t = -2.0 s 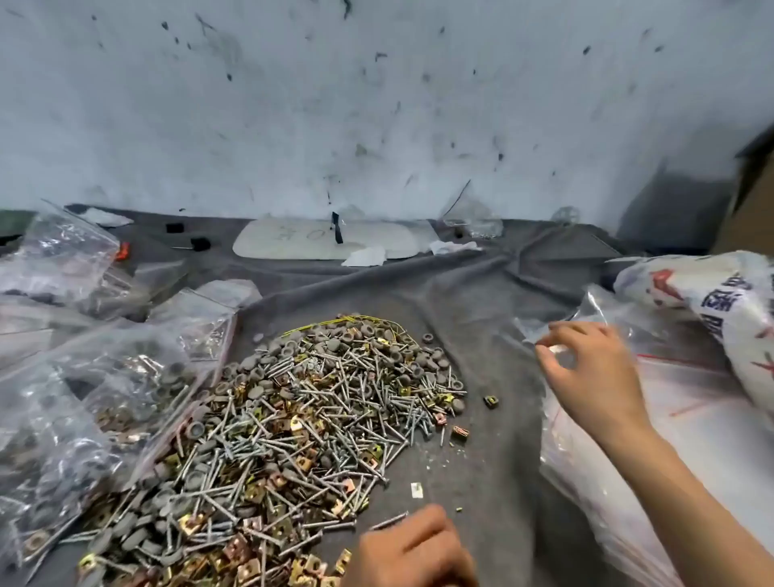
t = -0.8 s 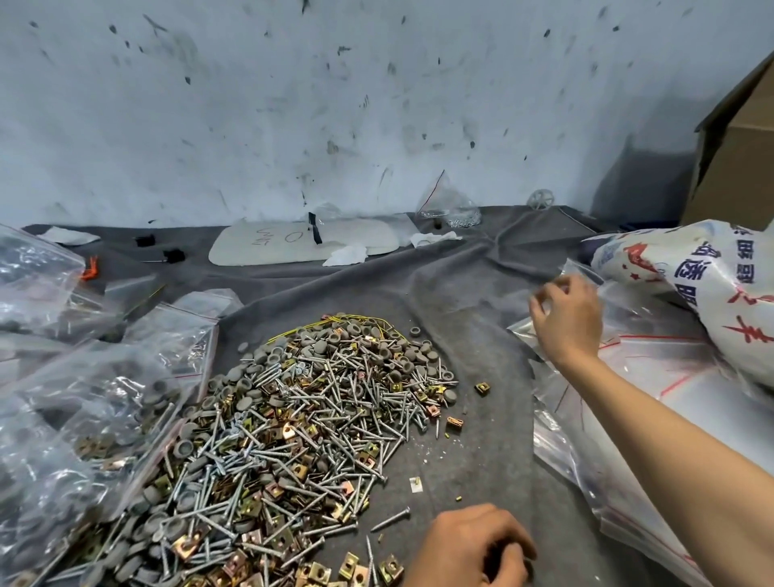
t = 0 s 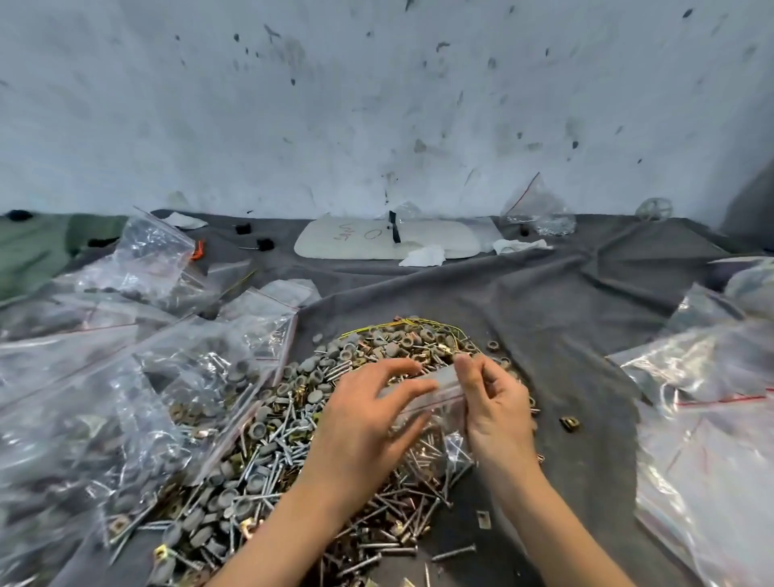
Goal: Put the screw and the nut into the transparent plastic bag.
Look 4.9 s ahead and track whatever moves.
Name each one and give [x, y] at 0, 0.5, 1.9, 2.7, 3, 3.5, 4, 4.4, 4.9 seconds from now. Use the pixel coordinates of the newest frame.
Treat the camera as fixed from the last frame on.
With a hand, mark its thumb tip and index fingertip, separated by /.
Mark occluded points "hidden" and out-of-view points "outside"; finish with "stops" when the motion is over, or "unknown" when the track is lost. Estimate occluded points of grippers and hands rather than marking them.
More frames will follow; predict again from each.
small clear zip bag with red seal: [433, 418] [412, 372] [393, 426] [380, 415] [385, 524] [418, 518] [415, 442] [414, 442] [418, 464]
left hand: [427, 420]/[428, 385] [386, 394]/[397, 387] [343, 366]/[350, 404] [319, 389]/[339, 410] [365, 426]/[382, 454] [402, 435]/[404, 444] [375, 398]/[384, 408] [362, 396]/[373, 408] [370, 412]/[374, 427]
right hand: [457, 354]/[450, 391] [413, 389]/[423, 388] [478, 357]/[476, 370] [452, 428]/[461, 427] [462, 400]/[446, 385] [422, 395]/[430, 375] [449, 395]/[454, 400] [437, 447]/[451, 430] [444, 390]/[448, 371]

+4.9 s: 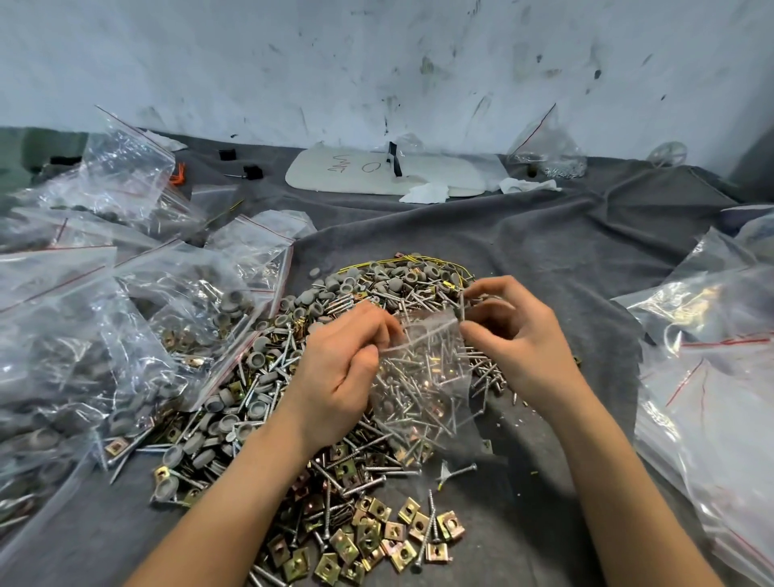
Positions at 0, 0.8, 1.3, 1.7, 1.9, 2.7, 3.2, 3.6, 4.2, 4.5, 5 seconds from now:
small clear zip bag with red seal: [429, 393] [439, 362] [430, 353] [438, 397] [444, 410] [440, 360] [465, 403] [460, 380] [444, 364] [463, 386] [461, 381]
left hand: [377, 341]/[382, 357] [386, 325]/[395, 330] [374, 316]/[383, 326] [398, 344]/[412, 355] [421, 367]/[429, 380] [388, 325]/[394, 327] [431, 370]/[435, 375] [409, 346]/[418, 344] [393, 330]/[397, 331] [425, 365]/[436, 356] [419, 355]/[431, 342]
right hand: [452, 324]/[459, 303] [484, 322]/[473, 321] [456, 356]/[459, 348] [476, 296]/[478, 271] [461, 301]/[474, 286] [462, 367]/[467, 362] [468, 308]/[471, 295] [476, 317]/[472, 316] [465, 362]/[460, 348] [486, 293]/[478, 274] [496, 284]/[476, 290]

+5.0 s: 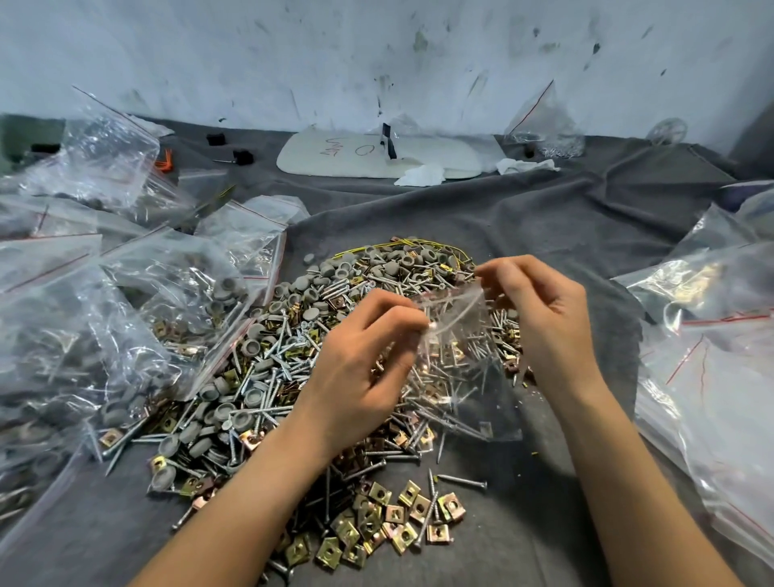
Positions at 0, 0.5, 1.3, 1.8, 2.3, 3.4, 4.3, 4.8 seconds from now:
small clear zip bag with red seal: [460, 363] [442, 342] [443, 345] [458, 367] [462, 371] [445, 345] [451, 367] [448, 368]
silver screw: hidden hidden hidden [503, 262] [468, 286] hidden hidden hidden
left hand: [417, 337]/[429, 324] [390, 311]/[400, 305] [393, 315]/[405, 307] [423, 339]/[435, 333] [420, 335]/[428, 331] [398, 313]/[403, 308] [418, 333]/[426, 328] [419, 335]/[425, 330]
right hand: [494, 263]/[474, 271] [474, 337]/[466, 331] [477, 334]/[469, 330] [497, 273]/[493, 231] [484, 277]/[478, 271] [474, 316]/[474, 302] [469, 283]/[455, 281] [484, 285]/[440, 281]

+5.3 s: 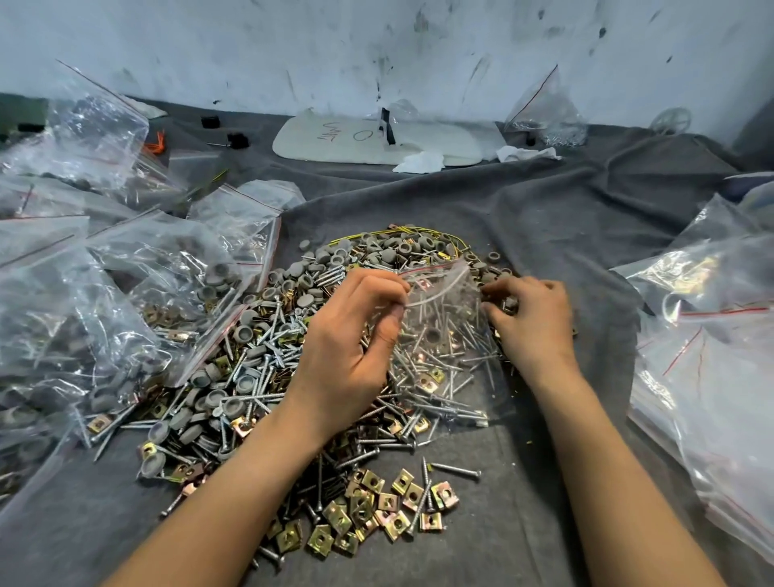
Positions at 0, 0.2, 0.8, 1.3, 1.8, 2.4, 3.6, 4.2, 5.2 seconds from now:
small clear zip bag with red seal: [445, 345] [446, 345] [442, 354] [436, 337] [437, 339] [449, 351] [426, 332] [423, 338] [440, 357]
left hand: [394, 303]/[403, 299] [397, 303]/[403, 300] [416, 324]/[421, 314] [390, 302]/[396, 295] [391, 300]/[399, 295] [416, 333]/[423, 321] [373, 290]/[381, 286] [373, 290]/[380, 285] [412, 319]/[419, 309]
right hand: [481, 303]/[480, 288] [483, 298]/[484, 293] [494, 256]/[473, 263] [503, 313]/[489, 298] [485, 308]/[482, 303] [491, 254]/[481, 248] [458, 296]/[455, 279] [423, 318]/[421, 307] [452, 280]/[441, 284]

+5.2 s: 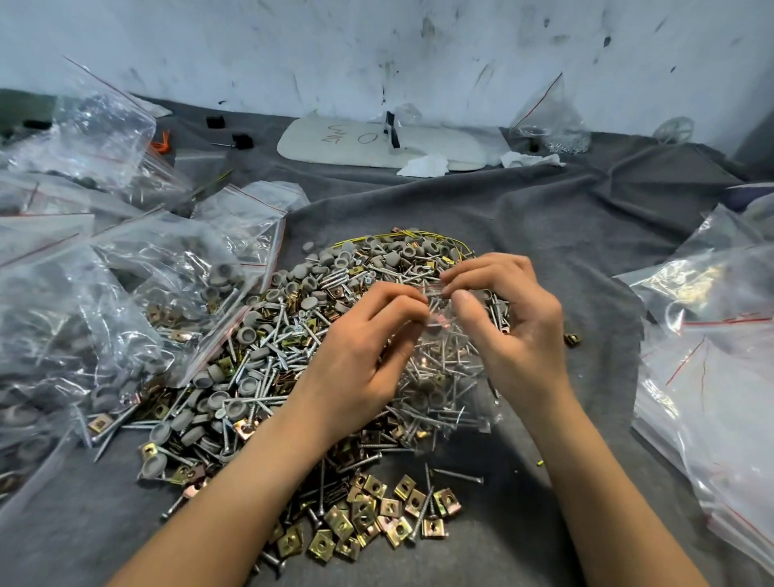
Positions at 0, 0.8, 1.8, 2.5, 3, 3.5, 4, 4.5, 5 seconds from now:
small clear zip bag with red seal: [445, 363] [435, 338] [444, 365] [445, 351] [450, 353] [446, 354] [411, 319] stops
left hand: [417, 324]/[424, 314] [385, 295]/[390, 290] [419, 331]/[429, 320] [407, 314]/[412, 308] [416, 324]/[423, 315] [417, 324]/[422, 313] [352, 277]/[364, 270] stops
right hand: [458, 286]/[447, 290] [498, 304]/[486, 290] [468, 285]/[453, 283] [522, 308]/[514, 296] [511, 262]/[525, 258] [495, 264]/[473, 268] [481, 300]/[475, 303] [471, 313]/[469, 308] [442, 326]/[441, 312]

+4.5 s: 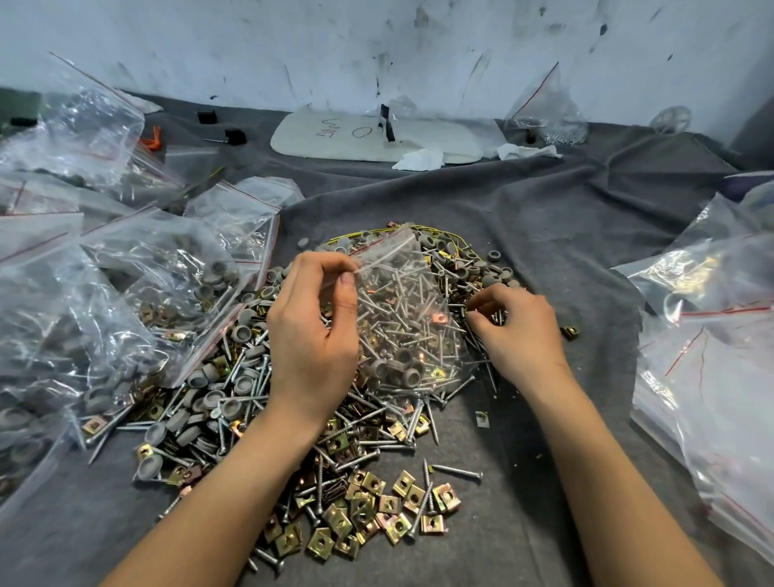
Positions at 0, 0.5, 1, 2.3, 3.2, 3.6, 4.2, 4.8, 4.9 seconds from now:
small clear zip bag with red seal: [405, 315] [407, 318] [412, 321] [413, 323] [415, 331] [413, 328] [416, 336] stops
brass square clip nut: hidden hidden hidden hidden hidden hidden hidden [472, 243] [460, 223]
left hand: [347, 275]/[359, 267] [351, 276]/[363, 268] [362, 281]/[374, 274] [360, 280]/[371, 276] [390, 295]/[396, 285] [377, 291]/[390, 282] [370, 292]/[380, 283] [374, 298]/[388, 291] [376, 297]/[389, 294]
right hand: [469, 306]/[466, 301] [439, 320]/[438, 306] [454, 284]/[449, 279] [458, 326]/[455, 321] [427, 262]/[419, 258] [478, 268]/[468, 265] [465, 319]/[465, 300] [473, 247]/[463, 235] [464, 226]/[457, 206]

